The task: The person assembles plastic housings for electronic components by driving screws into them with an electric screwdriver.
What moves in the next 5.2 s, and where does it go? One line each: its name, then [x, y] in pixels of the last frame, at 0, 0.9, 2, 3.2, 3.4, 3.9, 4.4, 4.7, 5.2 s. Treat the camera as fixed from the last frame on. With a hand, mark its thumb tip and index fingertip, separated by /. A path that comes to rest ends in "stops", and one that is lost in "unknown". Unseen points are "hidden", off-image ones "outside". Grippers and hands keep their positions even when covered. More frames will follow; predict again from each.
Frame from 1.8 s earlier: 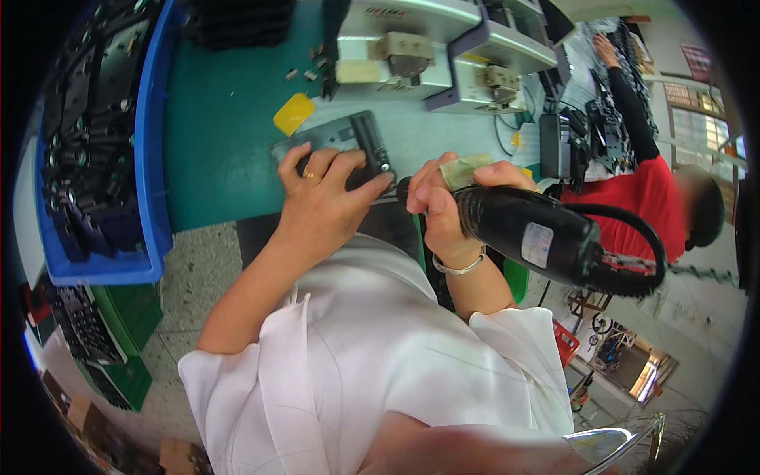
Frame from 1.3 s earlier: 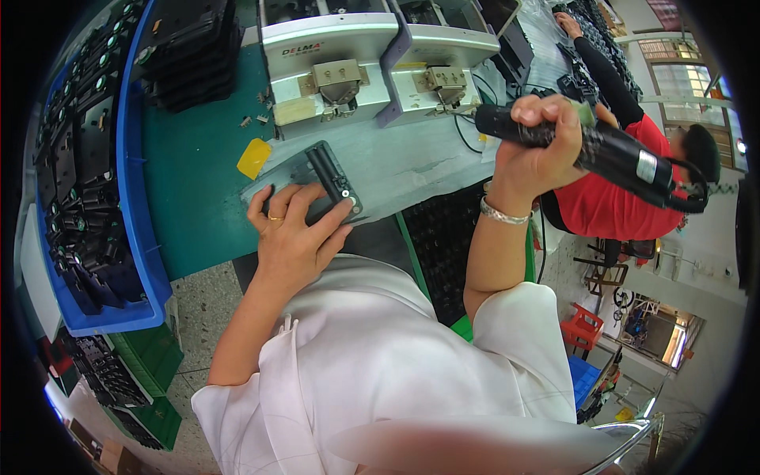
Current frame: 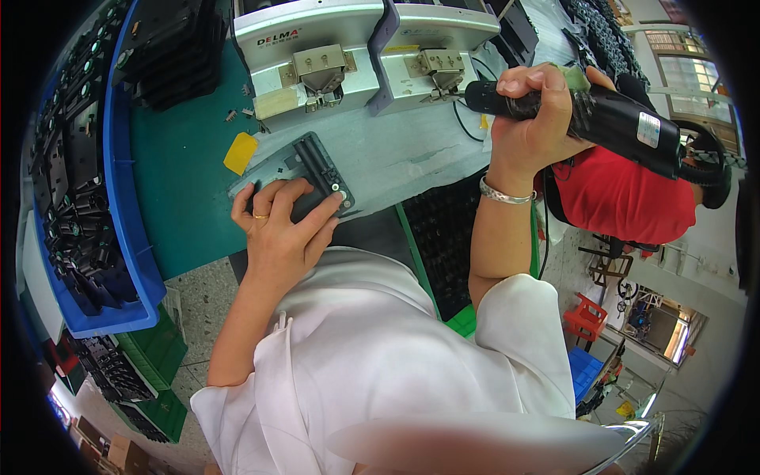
black electric screwdriver: [588, 116] [587, 112] [520, 170] [412, 188] [409, 185] [512, 218] [586, 132] [594, 173] [533, 187]
left hand: [329, 223]/[336, 201] [334, 223]/[335, 201] [348, 207]/[345, 199] [310, 228]/[305, 224] [313, 230]/[306, 222] [305, 231]/[300, 222] [304, 226]/[300, 218] [321, 209]/[312, 188] [348, 199]/[343, 189]
right hand: [551, 73]/[593, 64] [515, 66]/[570, 47] [510, 151]/[542, 80] [314, 202]/[347, 149] [311, 193]/[332, 168] [430, 193]/[490, 158] [553, 84]/[595, 84] [586, 139]/[622, 123] [535, 169]/[571, 103]

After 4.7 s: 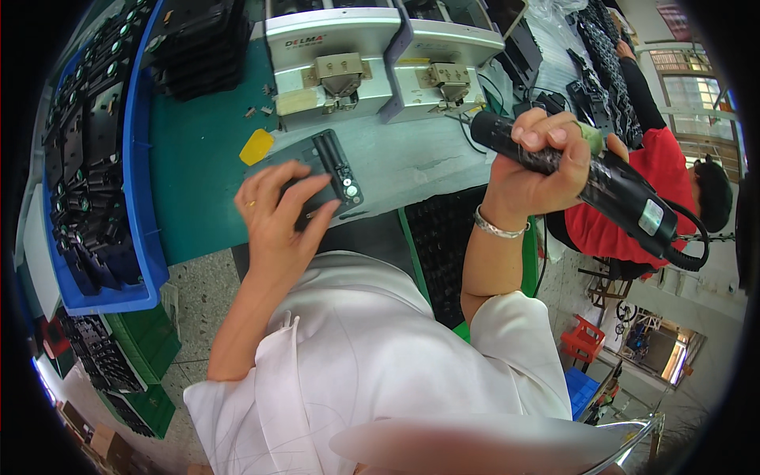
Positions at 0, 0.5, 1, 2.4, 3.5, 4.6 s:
black electric screwdriver: [588, 178] [529, 186] [449, 198] [379, 205] [363, 170] [445, 144]
black plastic housing plate: [309, 180] [309, 173] [302, 183] [306, 179] [305, 183] [236, 198]
left hand: [331, 207]/[324, 185] [357, 198]/[354, 187] [310, 234]/[297, 204] [315, 231]/[305, 208] [300, 232]/[282, 173] [266, 275]/[196, 210]
right hand: [580, 146]/[614, 132] [530, 167]/[564, 111] [381, 196]/[434, 132] [303, 198]/[335, 152] [290, 182]/[315, 141] [377, 154]/[416, 79]

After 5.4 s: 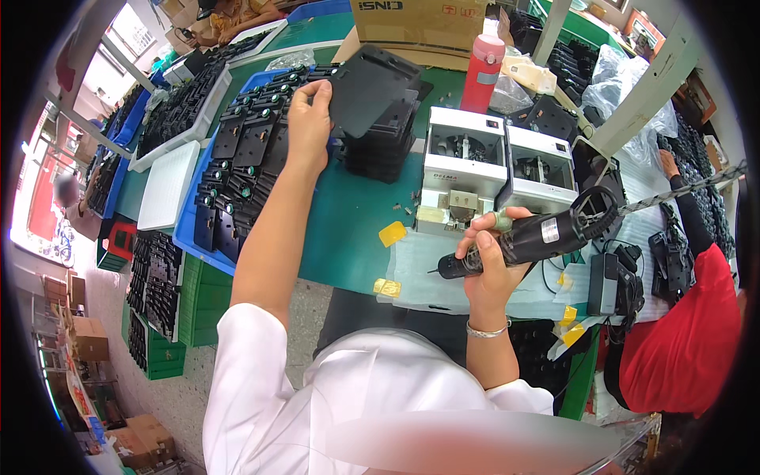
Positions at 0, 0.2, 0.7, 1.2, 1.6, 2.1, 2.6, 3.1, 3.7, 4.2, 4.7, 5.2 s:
black electric screwdriver: [528, 241] [526, 246] [524, 249] [524, 252] [532, 262] [523, 258] [547, 263] [558, 235] [538, 210] [533, 214] [525, 258] [538, 268]
black plastic housing plate: [370, 90] [374, 96] [380, 105] [379, 113] [379, 113] [379, 113] [379, 113] [379, 113] [379, 113] hidden hidden hidden
black plastic housing plate: [253, 140] [253, 140] [253, 140] [253, 140] [253, 140] [256, 142] [250, 141] [268, 168] [402, 277] [409, 267] stops
left hand: [327, 87]/[328, 87] [336, 94]/[335, 95] [351, 112]/[347, 104] [368, 128]/[342, 108] [269, 172]/[233, 150] [274, 157]/[238, 145] [260, 153]/[224, 148] [261, 208]/[230, 174] [381, 320]/[369, 267] [386, 306]/[386, 259] [436, 300]/[441, 292] [444, 299]/[437, 294]
right hand: [483, 234]/[509, 207] [482, 238]/[509, 215] [482, 241]/[509, 218] [484, 243]/[511, 221] [504, 248]/[529, 227] [492, 244]/[519, 225] [514, 249]/[542, 228] [528, 200]/[564, 184] [491, 188]/[531, 167] [487, 202]/[518, 174] [487, 246]/[516, 219] [509, 251]/[545, 226]

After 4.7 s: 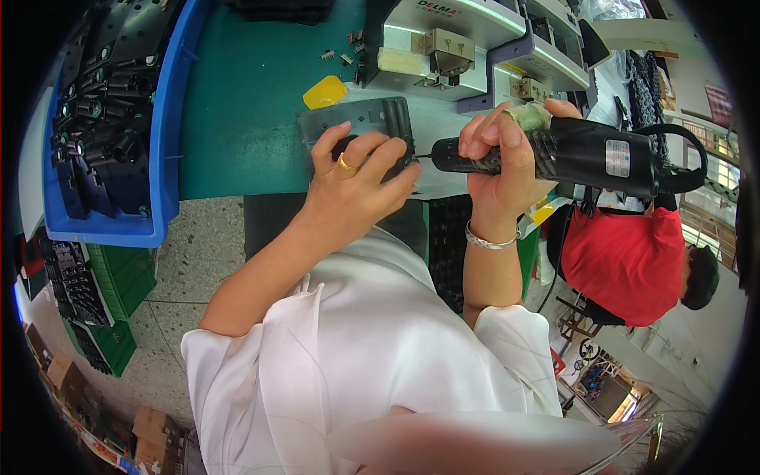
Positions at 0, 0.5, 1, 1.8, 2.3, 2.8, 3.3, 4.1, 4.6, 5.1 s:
black electric screwdriver: [564, 152] [579, 169] [586, 188] [559, 152] [536, 203] [611, 138] [609, 95] [564, 189] [554, 206] [542, 229]
left hand: [399, 186]/[408, 176] [410, 183]/[402, 178] [415, 182]/[413, 171] [399, 182]/[406, 176] [398, 178]/[402, 178] [411, 175]/[408, 173] [408, 178]/[407, 173] [394, 181]/[406, 171] stops
right hand: [507, 122]/[546, 92] [547, 139]/[582, 112] [554, 161]/[594, 123] [494, 122]/[535, 98] [448, 144]/[501, 140] [588, 86]/[627, 86] [540, 37]/[589, 31] [496, 156]/[543, 129] [473, 161]/[529, 143] [469, 173]/[549, 155]

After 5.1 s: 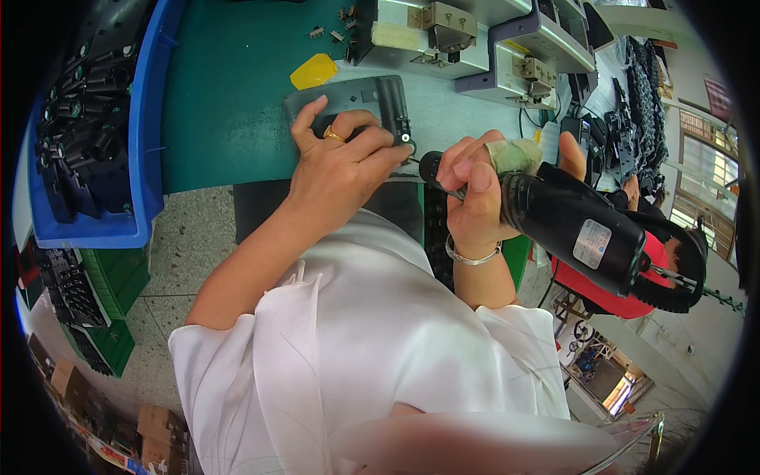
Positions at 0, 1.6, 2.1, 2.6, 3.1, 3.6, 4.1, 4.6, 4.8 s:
black electric screwdriver: [552, 216] [641, 171] [638, 166] [643, 173] [645, 138] [565, 185] [532, 168] [501, 162] [523, 181]
black plastic housing plate: [350, 119] [367, 119] [367, 121] [365, 121] [360, 124] [357, 122] stops
left hand: [390, 168]/[404, 156] [385, 168]/[404, 154] [364, 163]/[382, 148] [348, 164]/[361, 147] [340, 169]/[352, 154] [354, 178]/[368, 164] [353, 178]/[368, 164] [362, 173]/[361, 153] [364, 177]/[360, 160]
right hand: [473, 154]/[560, 138] [617, 120]/[647, 127] [622, 118]/[648, 126] [626, 122]/[653, 132] [617, 95]/[645, 94] [500, 150]/[549, 125] [437, 133]/[492, 104] [405, 130]/[453, 118] [435, 147]/[496, 126]

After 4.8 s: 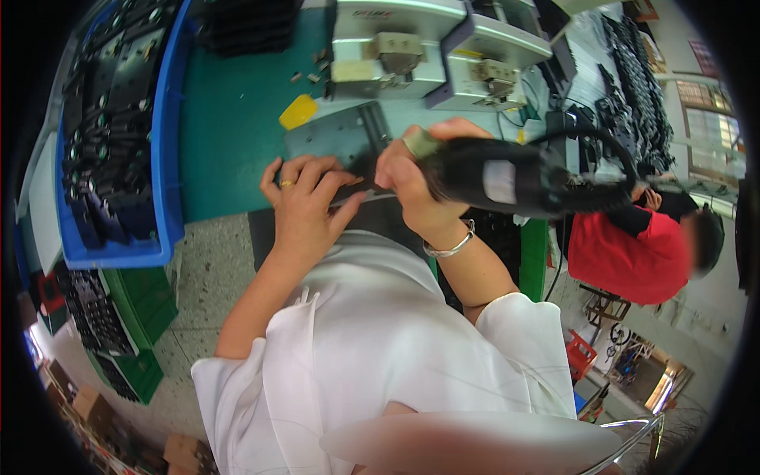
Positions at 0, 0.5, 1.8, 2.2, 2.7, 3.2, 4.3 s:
black electric screwdriver: [481, 176] [614, 156] [474, 181] [453, 180] [419, 190] [515, 164] [505, 141]
black plastic housing plate: [338, 150] [339, 152] [349, 150] [354, 152] [349, 147] [327, 154] outside
left hand: [355, 199]/[348, 184] [352, 198]/[345, 186] [354, 200]/[349, 182] [357, 202]/[350, 185] [344, 194]/[331, 144] [318, 220]/[300, 155] outside
right hand: [397, 160]/[443, 131] [594, 106]/[627, 111] [392, 167]/[444, 124] [369, 169]/[418, 130] [341, 170]/[370, 143] [449, 148]/[494, 108] [452, 124]/[482, 96]

